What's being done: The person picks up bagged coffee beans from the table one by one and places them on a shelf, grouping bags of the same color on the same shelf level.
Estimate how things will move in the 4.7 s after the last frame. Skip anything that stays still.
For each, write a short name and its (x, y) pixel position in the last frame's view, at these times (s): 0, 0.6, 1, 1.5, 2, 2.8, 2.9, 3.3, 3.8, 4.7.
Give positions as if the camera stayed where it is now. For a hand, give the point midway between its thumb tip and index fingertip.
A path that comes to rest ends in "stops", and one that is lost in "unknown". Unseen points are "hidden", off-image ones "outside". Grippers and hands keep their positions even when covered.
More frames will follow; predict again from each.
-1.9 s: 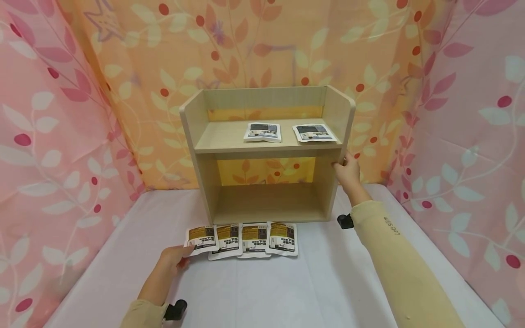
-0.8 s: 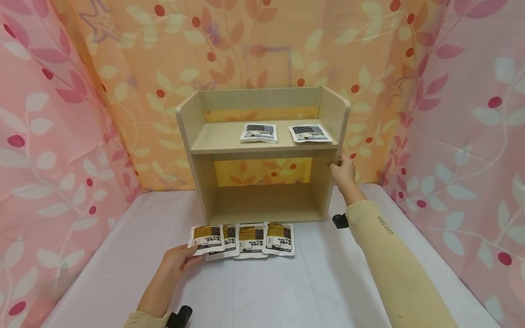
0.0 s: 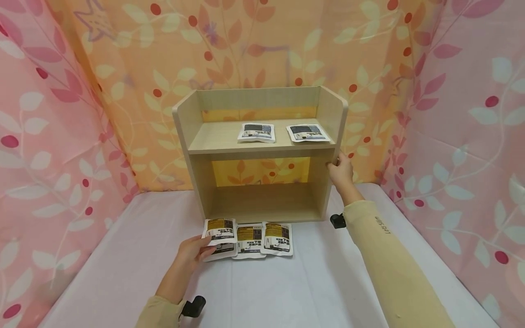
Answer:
white and yellow coffee bag: (220, 231) (223, 227) (225, 222) (226, 219) (228, 216) (224, 210) stops
left hand: (207, 239) (212, 233) (213, 229) (214, 226) (220, 223) (209, 222) (209, 221) (210, 220) (209, 223) (197, 231)

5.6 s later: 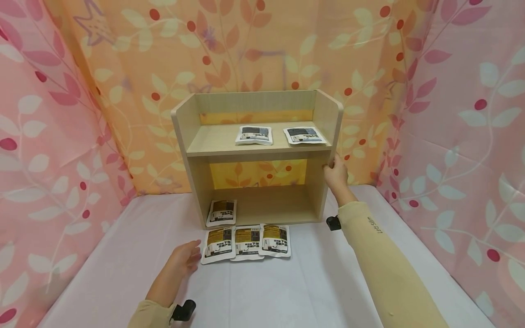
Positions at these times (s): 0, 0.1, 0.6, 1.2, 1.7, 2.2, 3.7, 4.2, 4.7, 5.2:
white and yellow coffee bag: (219, 244) (219, 244) (219, 244) (219, 245) (218, 244) (220, 238) (238, 228) (242, 225) (244, 220) (245, 215)
left hand: (196, 244) (196, 246) (203, 251) (206, 253) (206, 254) (207, 245) (227, 235) (231, 230) (234, 228) (230, 222)

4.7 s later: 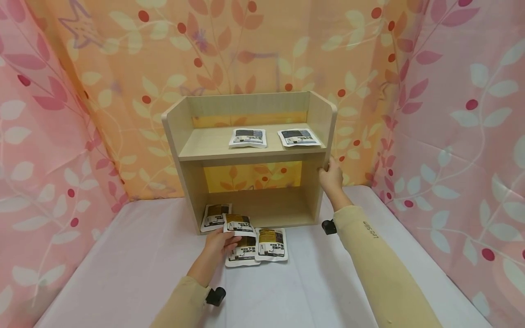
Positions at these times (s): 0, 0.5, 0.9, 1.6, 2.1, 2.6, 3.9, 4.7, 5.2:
white and yellow coffee bag: (239, 224) (240, 219) (241, 215) stops
left hand: (229, 232) (225, 226) (226, 223) (230, 223) (231, 223) (230, 228) (217, 239) (220, 252) (225, 255)

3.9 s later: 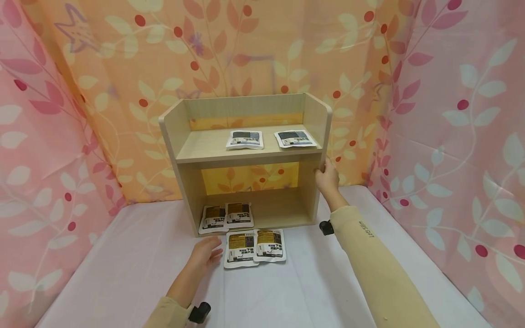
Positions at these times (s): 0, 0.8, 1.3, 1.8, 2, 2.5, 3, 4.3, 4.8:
white and yellow coffee bag: (240, 249) (240, 249) (240, 249) (241, 248) (240, 248) (237, 250) (235, 249) (240, 234) (247, 231)
left hand: (215, 241) (218, 254) (224, 257) (226, 258) (225, 258) (223, 259) (220, 255) (226, 240) (233, 236)

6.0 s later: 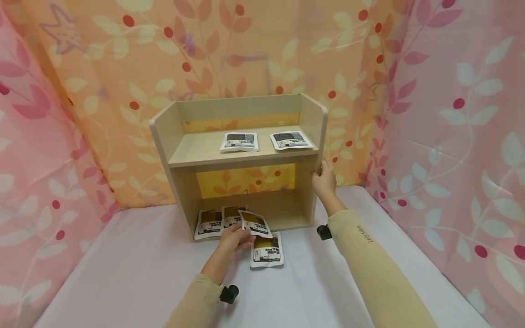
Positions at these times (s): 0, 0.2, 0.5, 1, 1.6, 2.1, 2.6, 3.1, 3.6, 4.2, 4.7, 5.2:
left hand: (244, 229) (245, 228) (246, 226) (245, 224) (246, 224) (248, 225) (241, 233) (241, 245) (245, 255) (254, 261) stops

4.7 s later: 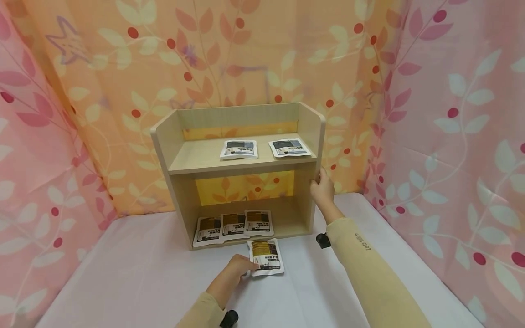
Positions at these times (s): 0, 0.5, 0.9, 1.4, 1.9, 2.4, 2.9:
white and yellow coffee bag: (266, 257) (263, 257) (262, 254) (268, 246) (275, 234) (279, 228) hidden
left hand: (252, 268) (252, 268) (251, 265) (257, 255) (266, 242) (270, 232) unknown

